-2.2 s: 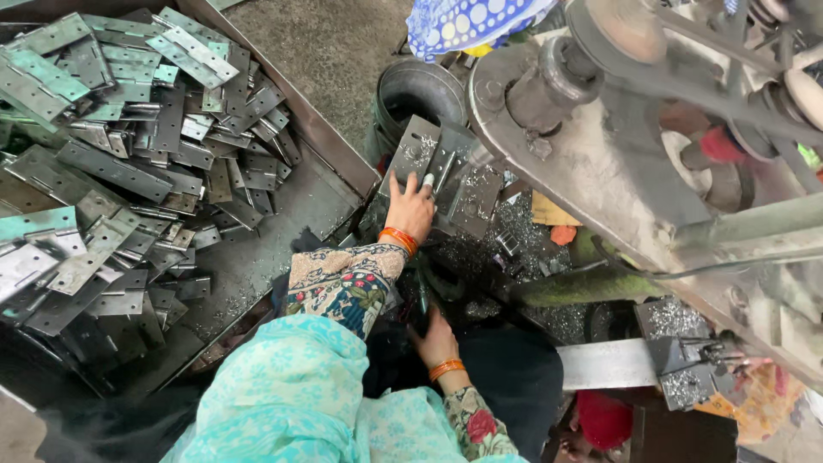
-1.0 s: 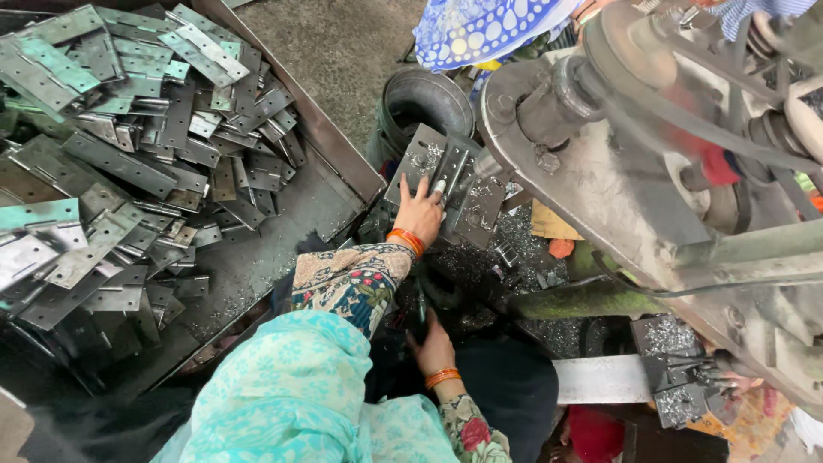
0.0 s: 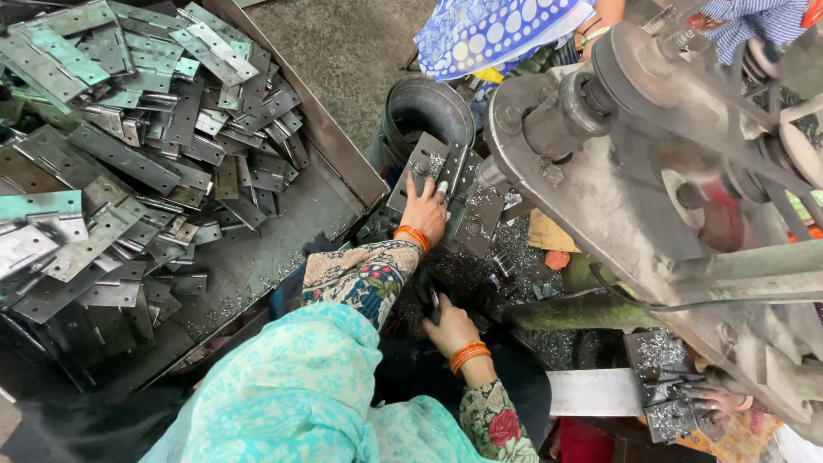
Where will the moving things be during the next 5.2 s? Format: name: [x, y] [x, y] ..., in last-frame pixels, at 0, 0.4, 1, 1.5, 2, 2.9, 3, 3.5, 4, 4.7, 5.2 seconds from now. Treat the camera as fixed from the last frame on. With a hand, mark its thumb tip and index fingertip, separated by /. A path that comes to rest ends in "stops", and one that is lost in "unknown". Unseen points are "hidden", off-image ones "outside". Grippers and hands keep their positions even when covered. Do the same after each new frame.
steel butt hinge: hidden hidden hidden [254, 180] [265, 244] [412, 193] [440, 194] [451, 187] [459, 180] [461, 180] [460, 173]
dark machine lever handle: [432, 305] [418, 319] [444, 284] [443, 285] [444, 292] [440, 291] [441, 295] [437, 292] [437, 297] stops
left hand: [443, 215]/[438, 206] [443, 208]/[437, 200] [311, 208]/[297, 195] [280, 212]/[256, 203] [272, 273]/[260, 249] [388, 199]/[383, 168] [413, 204]/[412, 178] [432, 250]/[429, 231] [433, 235]/[430, 218] [429, 232]/[433, 218] [433, 225]/[432, 215]
right hand: [426, 324]/[442, 296] [402, 337]/[424, 309] [436, 303]/[448, 289] [436, 304]/[449, 284] [436, 311]/[447, 294] [432, 309]/[446, 287] [432, 308]/[445, 287] [427, 306]/[443, 279] [427, 314]/[446, 286] stops

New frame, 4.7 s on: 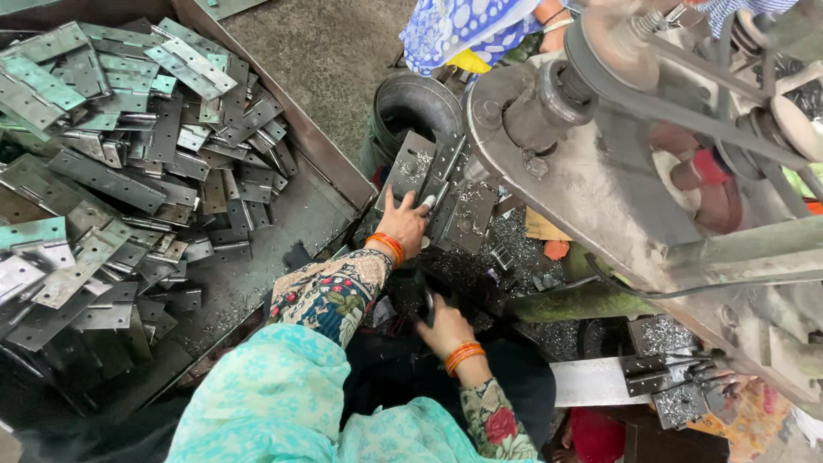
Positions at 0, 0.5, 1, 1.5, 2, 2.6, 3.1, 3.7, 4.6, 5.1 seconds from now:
steel butt hinge: [445, 184] [444, 177] [443, 178] [442, 180] [449, 179] [441, 175] [430, 216] [451, 231] [438, 195] [438, 185]
dark machine lever handle: [427, 306] [426, 309] [416, 313] [413, 325] [429, 309] [423, 311] [430, 300] [428, 287] [428, 287] [416, 310]
left hand: [416, 238]/[420, 224] [419, 231]/[419, 221] [425, 216]/[423, 209] [430, 211]/[430, 203] [436, 211]/[430, 202] [429, 210]/[426, 195] [411, 248]/[413, 232] [432, 218]/[425, 206] [422, 243]/[424, 218] [419, 235]/[420, 218]
right hand: [418, 325]/[436, 297] [418, 326]/[434, 297] [405, 333]/[425, 306] [399, 339]/[421, 309] [422, 323]/[437, 297] [415, 325]/[429, 300] [420, 312]/[434, 289] [468, 255]/[483, 238] [427, 297]/[446, 265] [405, 333]/[427, 302]

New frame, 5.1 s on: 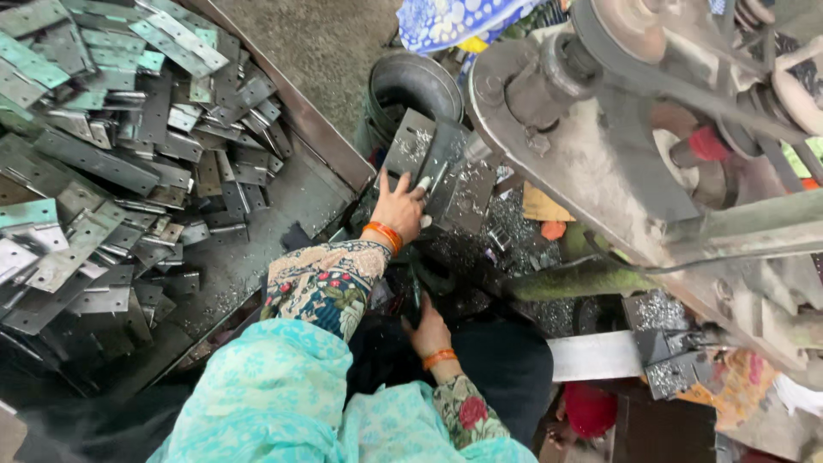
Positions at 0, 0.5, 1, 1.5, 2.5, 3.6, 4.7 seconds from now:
steel butt hinge: hidden hidden hidden hidden hidden [254, 168] [440, 178]
dark machine lever handle: [415, 302] [410, 314] [424, 303] [425, 300] [435, 288] [436, 294] [428, 286]
left hand: [419, 227]/[419, 210] [417, 209]/[417, 201] [429, 202]/[429, 195] [428, 215]/[423, 206] [301, 189]/[294, 175] [284, 193]/[286, 186] [410, 240]/[422, 224]
right hand: [405, 325]/[426, 293] [398, 327]/[418, 297] [414, 318]/[430, 288] [417, 316]/[432, 288] [429, 306]/[439, 289] [430, 314]/[441, 287] [419, 303]/[433, 280]

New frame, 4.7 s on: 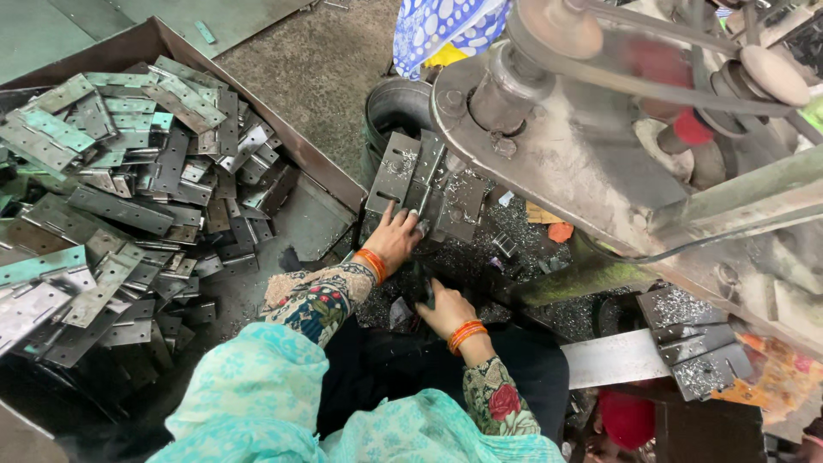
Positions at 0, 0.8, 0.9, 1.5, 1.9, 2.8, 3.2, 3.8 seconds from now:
steel butt hinge: [428, 184] [427, 179] [429, 177] [429, 177] [427, 178] [425, 179] [421, 215] [443, 223]
dark machine lever handle: [426, 289] [428, 299] [429, 297] [428, 297] [417, 319] [426, 307] [429, 296] [427, 282]
left hand: [405, 247]/[416, 230] [414, 226]/[408, 222] [415, 221]/[411, 214] [421, 214]/[418, 209] [424, 217]/[420, 204] [419, 208]/[416, 193] [408, 245]/[406, 231] [421, 208]/[411, 201]
right hand: [417, 306]/[430, 283] [421, 319]/[437, 287] [421, 317]/[436, 290] [421, 318]/[435, 290] [408, 341]/[426, 311] [417, 325]/[431, 299] [419, 312]/[433, 286] [464, 247]/[478, 229]

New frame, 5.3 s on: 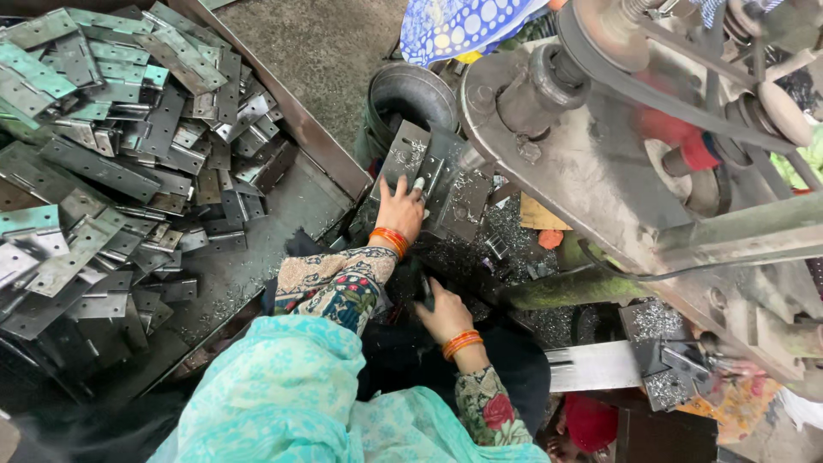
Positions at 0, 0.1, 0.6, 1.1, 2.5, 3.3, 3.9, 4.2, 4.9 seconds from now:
steel butt hinge: hidden hidden hidden hidden [269, 159] [286, 210] [434, 206] [432, 199] [433, 172]
dark machine lever handle: [426, 291] [418, 304] [421, 291] [416, 305] [427, 287] [422, 290] [425, 293] [425, 293] [410, 315]
left hand: [418, 210]/[418, 199] [419, 209]/[418, 200] [423, 201]/[422, 194] [428, 211]/[423, 197] [273, 184]/[272, 175] [286, 196]/[267, 175] [425, 250]/[440, 239] [420, 254]/[421, 242] [420, 236]/[430, 221]
right hand: [418, 311]/[433, 283] [407, 319]/[427, 290] [415, 310]/[431, 284] [408, 317]/[423, 291] [422, 307]/[435, 280] [414, 311]/[430, 281] [416, 309]/[429, 282] [416, 311]/[430, 279] [400, 326]/[423, 294]

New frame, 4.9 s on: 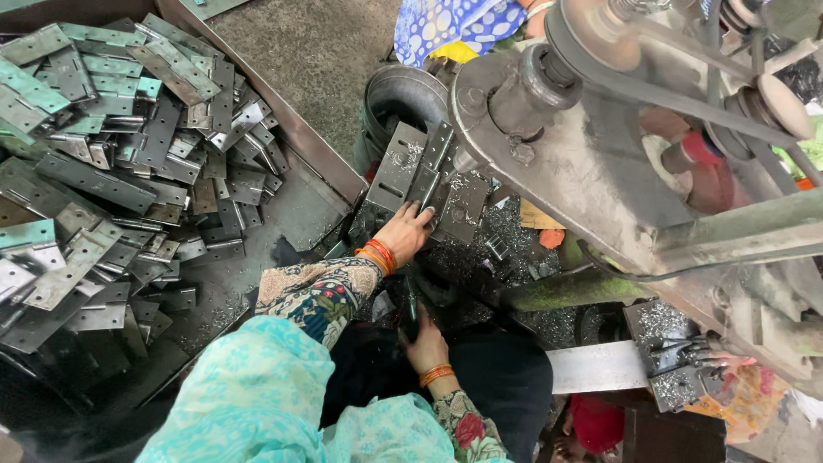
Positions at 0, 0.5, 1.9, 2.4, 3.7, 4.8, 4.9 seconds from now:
steel butt hinge: [432, 174] [434, 165] [436, 181] [439, 174] [435, 177] [424, 204] [424, 204]
dark machine lever handle: [410, 315] [423, 290] [421, 309] [426, 296] [422, 301] [428, 291] [428, 292]
left hand: [420, 237]/[430, 223] [422, 214]/[417, 206] [423, 220]/[419, 211] [425, 208]/[423, 203] [420, 212]/[419, 206] [406, 244]/[403, 233] [407, 238]/[408, 220]
right hand: [400, 327]/[423, 295] [416, 308]/[431, 284] [412, 325]/[432, 295] [416, 311]/[432, 289] [416, 319]/[430, 291] [417, 305]/[427, 281] [419, 306]/[429, 285]

